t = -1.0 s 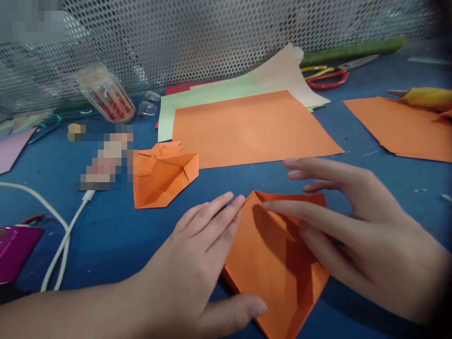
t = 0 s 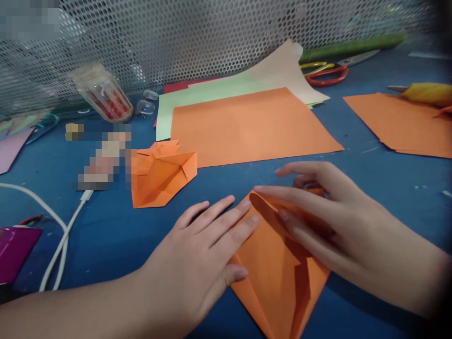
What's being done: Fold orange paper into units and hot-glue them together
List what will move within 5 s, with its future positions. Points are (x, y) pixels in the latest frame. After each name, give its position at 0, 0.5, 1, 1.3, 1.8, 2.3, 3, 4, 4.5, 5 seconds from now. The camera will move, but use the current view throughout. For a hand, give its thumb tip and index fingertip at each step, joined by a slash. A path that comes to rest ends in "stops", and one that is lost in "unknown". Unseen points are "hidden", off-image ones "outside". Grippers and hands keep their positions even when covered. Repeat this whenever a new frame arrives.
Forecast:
left hand: (248, 260)/(259, 221) (245, 289)/(303, 295) (262, 308)/(284, 254) (242, 293)/(301, 279) (229, 303)/(266, 226) (242, 307)/(260, 224) (253, 323)/(260, 224) (271, 328)/(262, 222) (263, 331)/(258, 225) (266, 319)/(257, 222)
right hand: (286, 207)/(258, 195) (287, 207)/(265, 211) (321, 319)/(272, 224) (276, 248)/(263, 214) (281, 208)/(262, 201) (279, 201)/(252, 199) (286, 213)/(242, 208) (291, 216)/(247, 210) (291, 213)/(246, 202) (297, 218)/(253, 201)

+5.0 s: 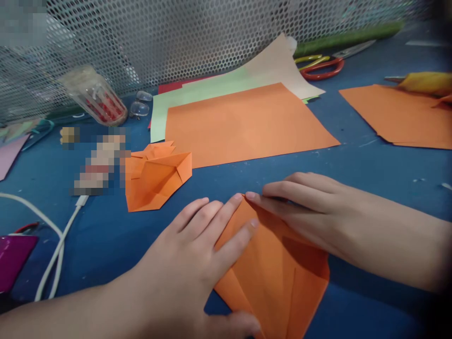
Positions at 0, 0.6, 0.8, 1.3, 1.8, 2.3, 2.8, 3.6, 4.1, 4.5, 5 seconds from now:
left hand: (263, 321)/(253, 222) (265, 338)/(257, 222) (265, 338)/(255, 223) outside/(253, 218) outside/(253, 218) outside/(252, 220) (274, 337)/(252, 205) (268, 303)/(251, 201) (266, 316)/(254, 203) (262, 307)/(252, 206) (265, 316)/(251, 206)
right hand: (291, 217)/(248, 201) (288, 217)/(245, 201) (292, 217)/(251, 213) (302, 221)/(248, 220) (307, 222)/(262, 218) (306, 225)/(261, 219) (292, 214)/(287, 230) (278, 208)/(271, 207) (294, 212)/(262, 217) unknown

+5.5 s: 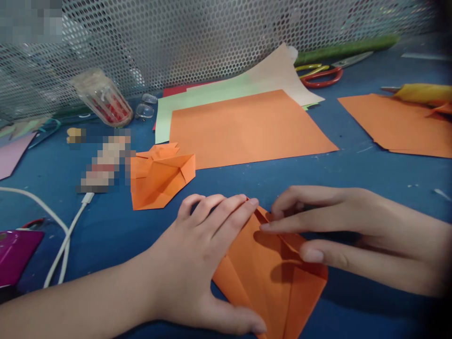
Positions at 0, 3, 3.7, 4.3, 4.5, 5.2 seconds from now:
orange origami paper: (270, 266) (248, 230) (249, 225) (250, 226) (251, 225) (276, 239)
left hand: (262, 308)/(254, 206) (196, 253)/(236, 228) (240, 289)/(247, 228) (257, 338)/(249, 233) (257, 290)/(245, 228) (236, 243)/(246, 243)
right hand: (291, 258)/(259, 252) (316, 237)/(253, 211) unknown

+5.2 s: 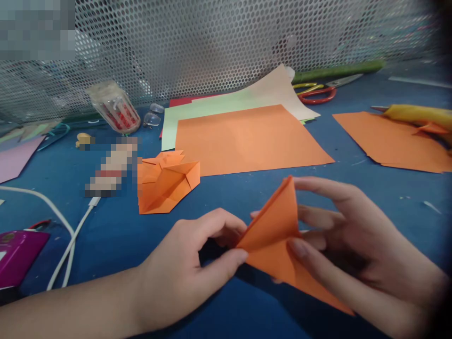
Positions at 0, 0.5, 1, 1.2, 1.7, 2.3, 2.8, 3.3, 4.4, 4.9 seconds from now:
orange origami paper: (279, 243) (236, 273) (251, 249) (249, 247) (247, 236) (250, 246) stops
left hand: (241, 247)/(251, 247) (237, 232)/(246, 217) (235, 242)/(247, 214) (240, 236)/(235, 229) (255, 262)/(243, 275) (218, 230)/(231, 240) (233, 229)/(237, 224) (220, 222)/(229, 246) (236, 276)/(239, 269) (235, 283)/(239, 273)
right hand: (293, 230)/(276, 190) (270, 246)/(246, 229) (270, 237)/(255, 234) (271, 229)/(248, 220) (269, 267)/(265, 274) (281, 234)/(271, 235) (261, 234)/(252, 230) (268, 231)/(279, 252) (302, 279)/(279, 279) (296, 256)/(274, 266)

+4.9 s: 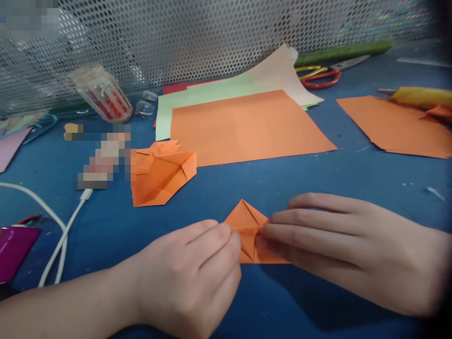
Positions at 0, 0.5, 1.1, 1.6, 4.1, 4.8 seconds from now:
orange origami paper: (249, 239) (249, 239) (250, 239) (249, 239) (241, 213) (241, 214)
yellow hot glue gun: (424, 97) (424, 97) (424, 97) (424, 97) hidden (319, 187)
left hand: (232, 275)/(236, 264) (233, 261)/(237, 254) (234, 245)/(237, 248) (227, 236)/(233, 238) (214, 217)/(220, 200) (213, 218)/(223, 198)
right hand: (296, 246)/(272, 256) (308, 262)/(267, 260) (298, 252)/(274, 258) (291, 242)/(265, 243) unknown

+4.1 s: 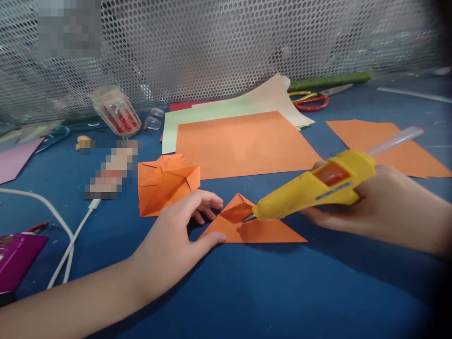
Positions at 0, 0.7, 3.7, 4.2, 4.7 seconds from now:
yellow hot glue gun: hidden (314, 202) hidden hidden (324, 223)

